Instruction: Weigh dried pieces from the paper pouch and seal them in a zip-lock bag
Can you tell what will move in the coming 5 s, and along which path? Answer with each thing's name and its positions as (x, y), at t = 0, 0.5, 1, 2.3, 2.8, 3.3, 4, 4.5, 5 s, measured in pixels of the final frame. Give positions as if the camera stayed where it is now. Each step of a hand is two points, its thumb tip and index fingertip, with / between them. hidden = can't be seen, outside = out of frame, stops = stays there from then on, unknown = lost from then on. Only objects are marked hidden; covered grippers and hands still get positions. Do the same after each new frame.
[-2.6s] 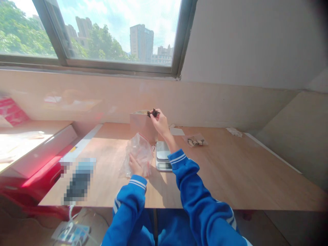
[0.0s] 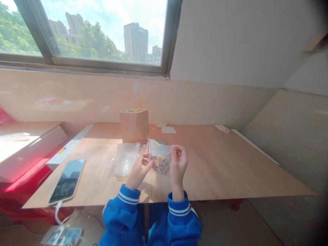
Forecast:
clear zip-lock bag: (160, 157) (137, 153) (141, 159) (138, 149) (137, 149) (136, 146) (137, 143) (135, 141) (134, 140)
small dried piece: hidden hidden hidden hidden hidden hidden (137, 136) (135, 131) (131, 109)
bunch of dried slices: (161, 164) hidden hidden hidden (140, 147) (140, 146) hidden hidden (137, 138)
left hand: (154, 161)/(151, 157) (138, 153)/(139, 158) (147, 160)/(145, 166) (139, 146)/(139, 146) unknown
right hand: (175, 147)/(173, 148) (139, 158)/(139, 157) (149, 160)/(147, 164) (134, 148)/(136, 149) (136, 149)/(137, 148) (136, 146)/(136, 145) (136, 136)/(137, 135) (135, 129)/(133, 128) (133, 108)/(130, 107)

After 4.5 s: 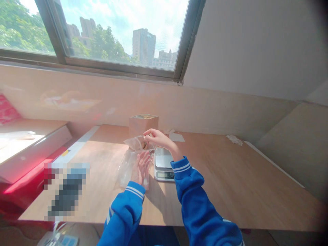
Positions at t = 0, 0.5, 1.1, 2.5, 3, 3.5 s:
small dried piece: (146, 139) (142, 114) hidden hidden hidden hidden
bunch of dried slices: hidden (145, 145) (145, 146) (147, 157) (148, 155) (149, 152)
right hand: (145, 137)/(143, 136) (144, 114)/(141, 113) (144, 134)/(139, 133) (149, 150)/(149, 149) (145, 154)/(148, 155) (145, 160)/(151, 158)

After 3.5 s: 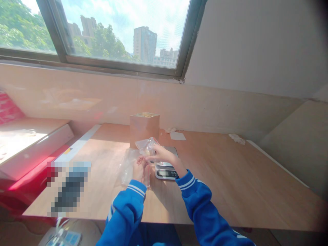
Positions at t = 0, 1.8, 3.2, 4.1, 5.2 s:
clear zip-lock bag: (147, 150) (143, 144) (176, 160) (151, 162) (158, 169)
bunch of dried slices: (150, 151) (148, 110) hidden hidden hidden
left hand: (148, 157)/(146, 158) (143, 155)/(142, 157) (142, 153)/(139, 156) (143, 166)/(141, 161) (142, 167)/(141, 161)
right hand: (146, 159)/(152, 157) (144, 109)/(145, 107) (154, 166)/(155, 152) (182, 178)/(173, 174) (201, 163)/(196, 162)

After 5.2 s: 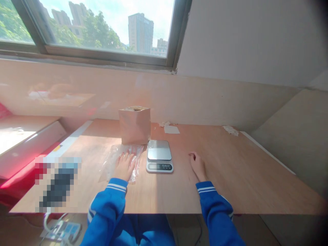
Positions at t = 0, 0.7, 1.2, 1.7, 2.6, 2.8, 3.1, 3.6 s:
handful of tan dried slices: hidden hidden hidden hidden (140, 113) (141, 109) (148, 111) (161, 148)
left hand: (133, 162)/(133, 155) (137, 103)/(136, 102) unknown

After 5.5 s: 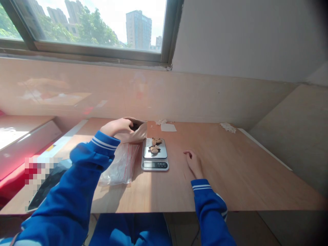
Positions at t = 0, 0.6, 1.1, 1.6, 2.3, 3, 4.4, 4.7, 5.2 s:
clear zip-lock bag: (120, 166) (120, 166) (120, 166) (120, 166) (120, 166) (120, 166) (118, 163) (112, 162) (125, 155)
brown paper pouch: (133, 132) (133, 130) (133, 129) (133, 130) (129, 122) stops
tan dried slice: hidden hidden hidden hidden (147, 134) (151, 150) stops
left hand: (134, 131)/(134, 130) (126, 124)/(129, 126) (126, 127)/(125, 127) (127, 126)/(126, 125) (146, 136)/(147, 134) (150, 145)/(152, 148) (126, 163)/(122, 164) (121, 160)/(121, 163) (125, 156)/(122, 166)
right hand: (188, 153)/(184, 153) (188, 154)/(183, 153) (188, 154)/(184, 154) (188, 154)/(183, 153) (188, 154)/(184, 154) (188, 154)/(184, 154) (187, 155)/(183, 155) (184, 157)/(179, 155) (154, 154)/(156, 163)

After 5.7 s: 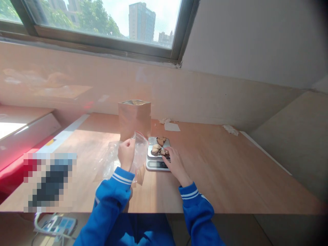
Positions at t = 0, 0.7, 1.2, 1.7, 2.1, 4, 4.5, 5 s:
clear zip-lock bag: (138, 152) (143, 149) (139, 149) (141, 150) (138, 150) (136, 149) (135, 146) (139, 148)
handful of tan dried slices: (162, 146) (162, 146) (162, 146) (162, 146) (162, 146) (142, 138) (139, 144) (137, 150)
tan dried slice: (156, 150) (156, 150) (157, 151) (151, 145) (143, 144) (141, 156) stops
left hand: (133, 141)/(130, 149) (137, 147)/(135, 157) (134, 149)/(136, 156) (133, 149)/(138, 151) (132, 148)/(136, 140) (133, 147)/(137, 149) (134, 149)/(139, 152) (131, 149)/(137, 148)
right hand: (164, 155)/(163, 150) (152, 141)/(153, 139) (156, 152)/(154, 148) (151, 138)/(150, 138) (140, 140)/(139, 142) (142, 139)/(142, 134) (135, 139)/(134, 146) (142, 150)/(150, 134)

